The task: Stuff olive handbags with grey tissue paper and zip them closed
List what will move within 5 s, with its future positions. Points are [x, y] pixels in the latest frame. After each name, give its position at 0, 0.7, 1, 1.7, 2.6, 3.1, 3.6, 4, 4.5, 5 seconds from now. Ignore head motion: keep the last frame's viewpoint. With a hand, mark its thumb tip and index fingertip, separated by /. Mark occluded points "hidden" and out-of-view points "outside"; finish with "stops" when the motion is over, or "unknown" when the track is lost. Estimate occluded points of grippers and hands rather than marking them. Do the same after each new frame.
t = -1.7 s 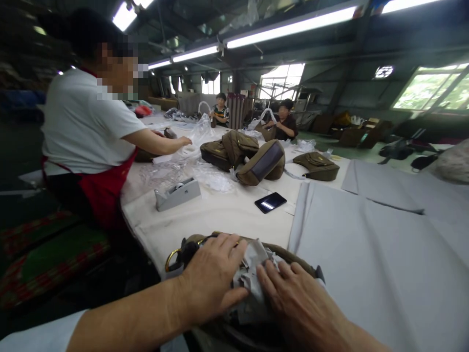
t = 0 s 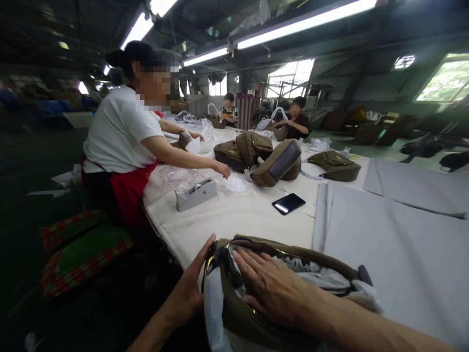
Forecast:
olive handbag: [278, 303] [272, 307] [273, 301] [267, 293] [266, 283] [269, 288] [261, 261] [272, 253] [273, 258] [280, 267]
crumpled grey tissue paper: [293, 276] [289, 280] [289, 277] [287, 272] [286, 270] [287, 270] [281, 248] [285, 242] [292, 250] [304, 259]
left hand: [219, 287]/[211, 238] [205, 254]/[218, 234] [214, 267]/[216, 230] [219, 247]/[216, 230] [209, 247]/[215, 237] [210, 249]/[216, 244] [229, 275]/[224, 255] [240, 285]/[241, 259] [244, 304]/[258, 293] [263, 325]/[269, 309]
right hand: [245, 302]/[232, 257] [226, 271]/[225, 262] [224, 261]/[228, 267] [242, 279]/[237, 273] [217, 255]/[213, 244] [219, 251]/[220, 262] [234, 262]/[245, 274] [253, 275]/[263, 288] [262, 281]/[274, 294] [278, 301]/[284, 313]

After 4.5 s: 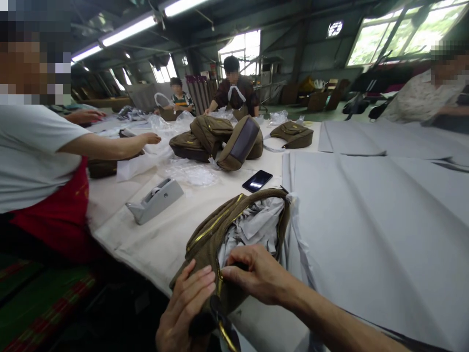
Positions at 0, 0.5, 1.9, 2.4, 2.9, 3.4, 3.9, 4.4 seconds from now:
olive handbag: [234, 244] [241, 252] [252, 264] [262, 250] [270, 247] [271, 261] [302, 274] [285, 297]
crumpled grey tissue paper: [253, 230] [263, 235] [282, 251] [291, 243] [295, 246] [303, 270] [319, 268] [310, 293]
left hand: [209, 305]/[218, 290] [227, 322]/[233, 301] unknown
right hand: [225, 274]/[238, 282] [240, 290]/[247, 299] [301, 237]/[300, 228] [302, 210]/[286, 211] [280, 208]/[272, 211] [298, 289]/[297, 294] [336, 280]/[346, 291] [344, 326]/[345, 332]

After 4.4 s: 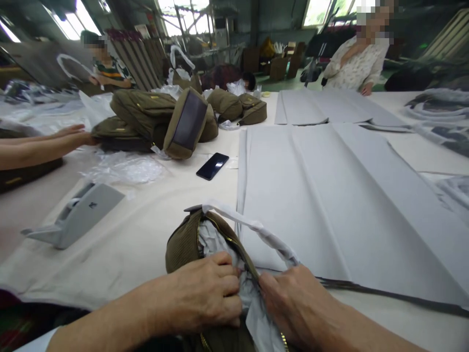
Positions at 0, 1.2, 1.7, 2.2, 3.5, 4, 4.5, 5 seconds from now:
olive handbag: [216, 293] [223, 298] [226, 301] [220, 294] [210, 296] [207, 295] [210, 283] [207, 284]
crumpled grey tissue paper: [242, 279] [216, 246] [218, 249] [219, 255] [214, 262] [215, 271] [207, 247] [211, 240]
left hand: [245, 321]/[229, 310] [250, 322]/[238, 321] outside/[243, 339] outside outside unknown
right hand: [271, 297]/[270, 303] [281, 340]/[271, 345] unknown

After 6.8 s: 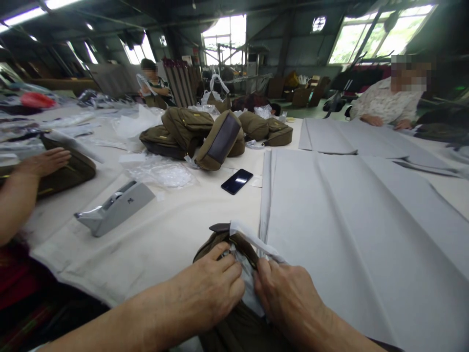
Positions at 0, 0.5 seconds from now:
olive handbag: [245, 308] [244, 296]
right hand: [268, 278]/[261, 285] [256, 275]/[271, 288]

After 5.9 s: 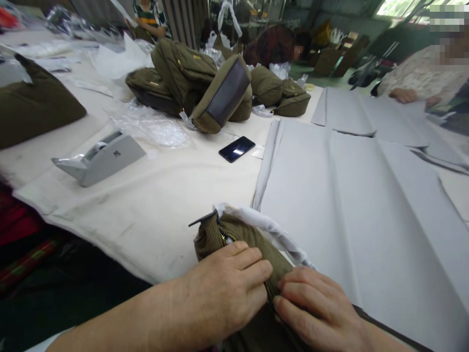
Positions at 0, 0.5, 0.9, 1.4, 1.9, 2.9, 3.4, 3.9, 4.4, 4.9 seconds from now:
olive handbag: [256, 288] [280, 330] [279, 334] [272, 319] [250, 295] [218, 271] [239, 310] [222, 300] [192, 245] [195, 238]
left hand: [266, 303]/[257, 302] [274, 307]/[263, 297] [273, 305]/[270, 303] [257, 266]/[261, 268] [218, 218]/[223, 218] [197, 230]/[210, 233] [197, 212]/[198, 207] [160, 175]/[158, 171] [134, 212]/[133, 195] [155, 217]/[156, 199]
right hand: [282, 304]/[277, 309] [283, 307]/[275, 306] outside/[287, 293] [265, 335]/[279, 283] [260, 334]/[268, 283] [209, 268]/[212, 204] [271, 288]/[256, 240] [283, 291]/[293, 250] [234, 225]/[239, 193] [214, 239]/[224, 205]

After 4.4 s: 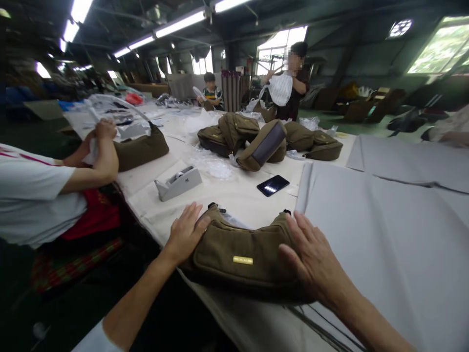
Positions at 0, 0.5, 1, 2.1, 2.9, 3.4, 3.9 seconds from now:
olive handbag: [245, 259] [245, 256] [246, 251] [246, 254] [247, 247] [246, 246] [249, 253]
left hand: [207, 223]/[203, 211] [217, 231]/[215, 218] [192, 209]/[203, 211] [230, 231]/[225, 211] [260, 241]/[259, 223] [225, 224]/[220, 209] [200, 214]/[206, 219]
right hand: [282, 247]/[284, 222] [261, 259]/[268, 231] [303, 224]/[286, 228] [261, 238]/[263, 218] [264, 239]/[262, 222] [264, 247]/[265, 224] [319, 229]/[304, 227]

